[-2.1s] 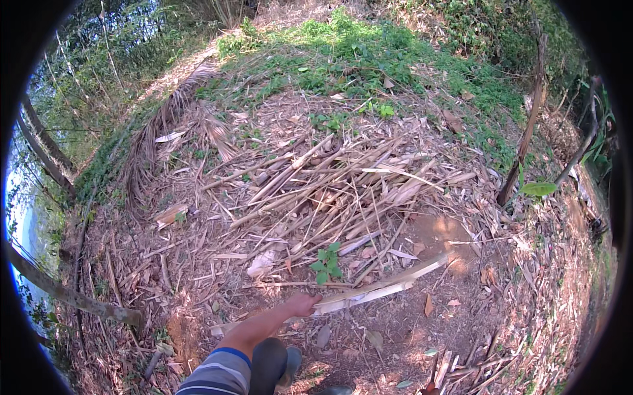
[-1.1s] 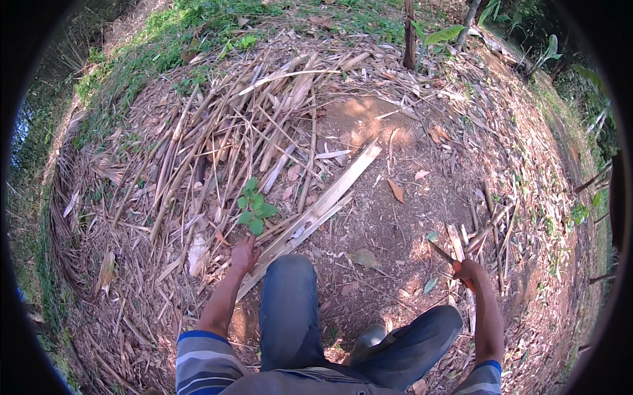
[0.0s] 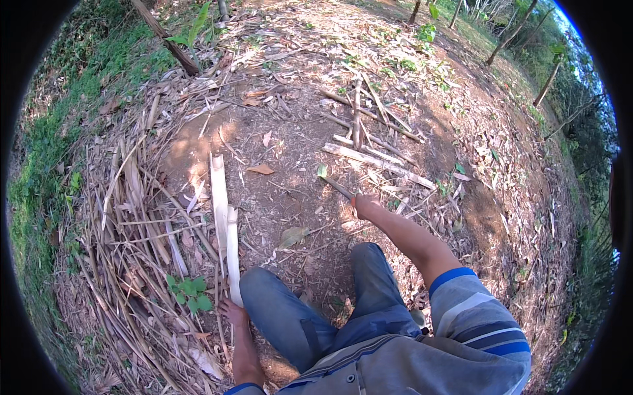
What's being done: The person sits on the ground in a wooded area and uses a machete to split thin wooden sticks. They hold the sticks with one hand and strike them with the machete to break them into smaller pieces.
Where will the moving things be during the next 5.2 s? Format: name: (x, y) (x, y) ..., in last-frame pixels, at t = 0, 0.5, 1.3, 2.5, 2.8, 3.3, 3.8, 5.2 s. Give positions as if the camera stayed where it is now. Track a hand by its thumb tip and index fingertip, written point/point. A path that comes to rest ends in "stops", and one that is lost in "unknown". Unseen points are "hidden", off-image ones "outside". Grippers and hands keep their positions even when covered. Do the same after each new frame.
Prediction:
machete with orange handle: (346, 195) (359, 208) (359, 208) (314, 157) (246, 92) (266, 159) (283, 208) (292, 183)
short wide bamboo piece: (379, 164) (378, 167) (264, 183) (242, 169) (254, 162) (247, 157) (212, 177) (238, 164)
left hand: (240, 303)/(221, 298) (244, 300)/(234, 292) (264, 182)/(248, 179) (221, 154)/(215, 157) (241, 146)/(233, 149) (235, 138)/(222, 132) (172, 168)/(168, 164) (208, 150)/(205, 151)
right hand: (360, 212)/(358, 202) (373, 178)/(373, 170) (317, 183)/(311, 178) (336, 203)/(337, 189) (293, 176)/(296, 149) (285, 189)/(292, 176) (294, 229)/(297, 224) (308, 219)/(310, 210)

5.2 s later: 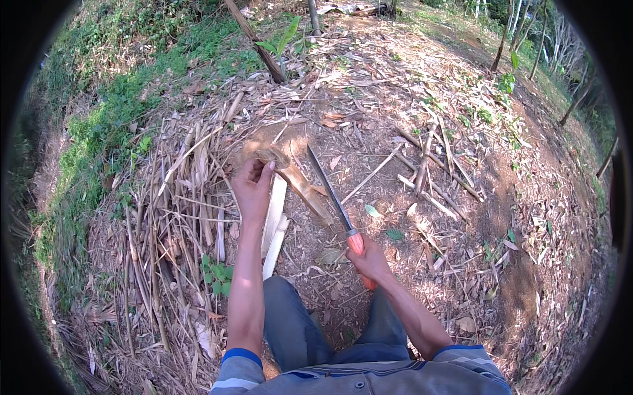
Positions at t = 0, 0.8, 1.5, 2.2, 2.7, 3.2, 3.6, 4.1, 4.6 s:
machete with orange handle: (341, 212) (350, 168) (351, 182) (319, 159) (348, 164) (346, 221) (319, 213) (341, 237) (338, 248)
short wide bamboo piece: (297, 183) (331, 191) (329, 193) (320, 191) (328, 191) (319, 188) (296, 196) (290, 206) (289, 213)
left hand: (274, 163)/(271, 162) (276, 133)/(271, 124) (313, 164)/(311, 155) (305, 157)/(302, 153) (320, 151)/(319, 144) (291, 163)/(265, 144) (277, 168)/(269, 158) (279, 173)/(274, 171) (284, 173)/(277, 165)
right hand: (348, 249)/(353, 241) (374, 220)/(377, 204) (352, 231)/(351, 221) (340, 219)/(349, 205) (356, 209)/(356, 199) (351, 233)/(358, 224) (333, 243)/(340, 231) (350, 252)/(355, 252) (349, 266)/(352, 260)

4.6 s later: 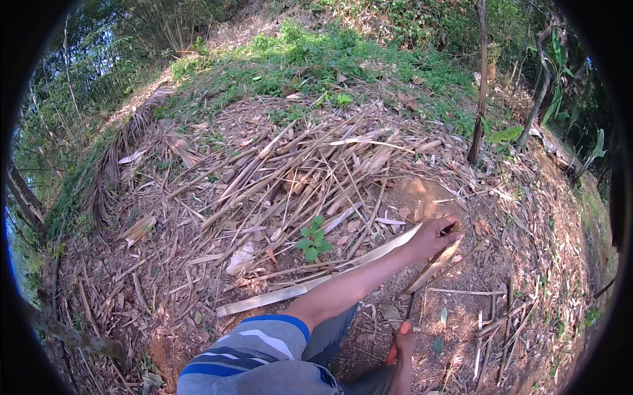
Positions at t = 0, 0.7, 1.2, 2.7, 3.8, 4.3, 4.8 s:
machete with orange handle: (408, 316) (422, 309) (486, 249) (520, 254) (410, 315) (420, 302) (386, 326)
short wide bamboo piece: (433, 265) (444, 257) (452, 274) (457, 281) (450, 271) (448, 263) (429, 255)
narrow bamboo slat: hidden hidden hidden hidden (440, 264) (418, 256) (393, 246)
left hand: (460, 239)/(457, 229) (451, 220)/(450, 207) (466, 242)/(468, 233) (478, 247)/(480, 243) (467, 233)/(467, 227) (453, 224)/(454, 218) (421, 200)/(422, 199)
right hand: (394, 334)/(399, 333) (395, 335)/(397, 336) (446, 304)/(454, 301) (482, 305)/(488, 297) (393, 328)/(396, 329) (395, 320)/(397, 321) (368, 331)/(367, 336)

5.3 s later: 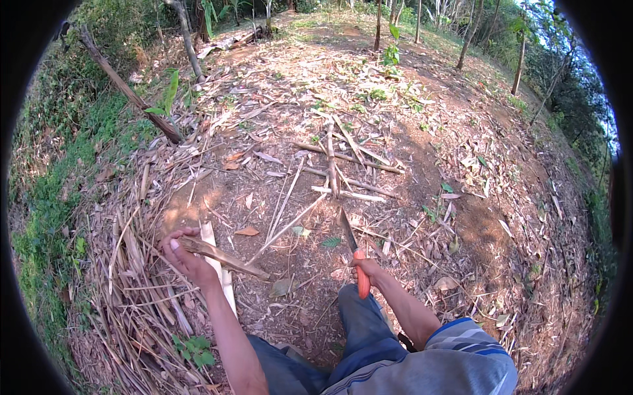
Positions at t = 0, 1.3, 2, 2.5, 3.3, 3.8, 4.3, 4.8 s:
machete with orange handle: (354, 249) (430, 375) stops
short wide bamboo piece: (223, 257) (237, 243) (295, 274) hidden hidden (336, 282) (339, 268) (340, 288)
left hand: (170, 242)/(182, 235) (175, 182)/(185, 175) (287, 170)/(294, 165) (347, 170)/(352, 167) (359, 170)/(362, 168) (372, 176)/(371, 173) (341, 165)/(346, 163) (295, 250)/(313, 235)
right hand: (351, 267)/(353, 266) (399, 394)/outside (437, 393)/(431, 394) outside outside outside outside outside

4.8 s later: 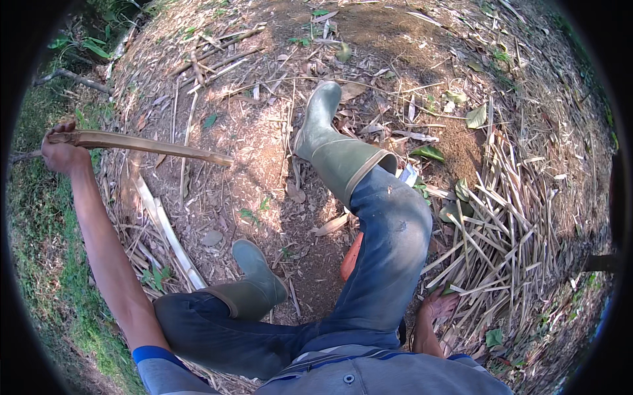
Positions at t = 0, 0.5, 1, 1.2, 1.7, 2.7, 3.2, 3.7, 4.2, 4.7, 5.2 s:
machete with orange handle: (381, 217) (381, 217) (381, 217) (381, 217) (381, 217) (373, 49) (129, 124) (150, 127) (124, 111) (117, 51) (109, 37)
short wide bamboo piece: (143, 145) (153, 170) (149, 154) (155, 162) (135, 192) (127, 189) (134, 184) (135, 184) (139, 180) (81, 180) (75, 174)
left hand: (49, 140)/(55, 129) (70, 147)/(77, 140) (62, 146)/(67, 138) (72, 149)/(74, 141) (79, 209)/(80, 199) (98, 170)/(91, 169) (109, 167)/(102, 164) (103, 169)/(98, 160) (108, 161)/(103, 154) (85, 185)/(78, 178) (59, 218)/(54, 210)
right hand: (441, 284)/(457, 292) (449, 287)/(465, 294) (453, 293)/(462, 295) (433, 287)/(443, 281) (381, 245)/(395, 228) (334, 127)/(361, 91) (117, 210)/(122, 181) (130, 199)/(137, 177) (110, 196)/(118, 170) (67, 156)/(88, 137) (57, 136)/(78, 108)

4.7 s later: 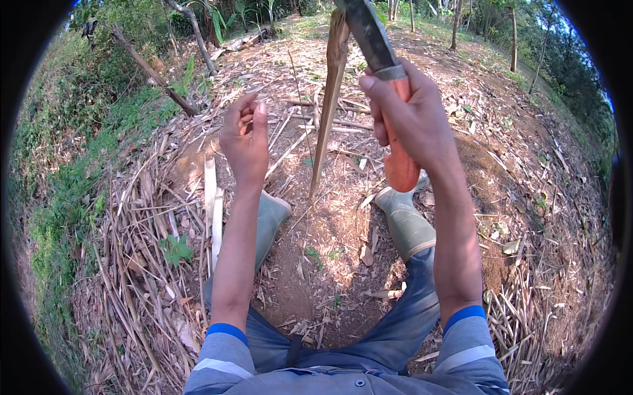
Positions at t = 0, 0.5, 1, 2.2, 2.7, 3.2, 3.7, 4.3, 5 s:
machete with orange handle: (381, 59) (386, 46) (407, 92) (357, 129) (365, 120) (318, 207) (360, 224) (302, 194) (297, 167)
short wide bamboo piece: (328, 104) (320, 93) (358, 133) (327, 147) (333, 145) (279, 134) (252, 166) stops
narrow bamboo slat: hidden hidden hidden (337, 134) (341, 137) (310, 122) (382, 185) stops
left hand: (263, 108)/(255, 96) (197, 100)/(194, 88) (256, 19)/(246, 7) (305, 73)/(292, 55) (343, 87)/(339, 77) (253, 83)/(252, 81) (187, 123)/(195, 118) (189, 130)/(203, 128) (195, 127)/(219, 121)
right hand: (365, 82)/(374, 92) (375, 63)/(382, 69) (410, 116)/(420, 124) (362, 156)/(370, 157) (366, 143)/(370, 143) (316, 221)/(317, 220) (353, 239)/(355, 239) (315, 242)/(318, 227) (314, 217)/(314, 204)

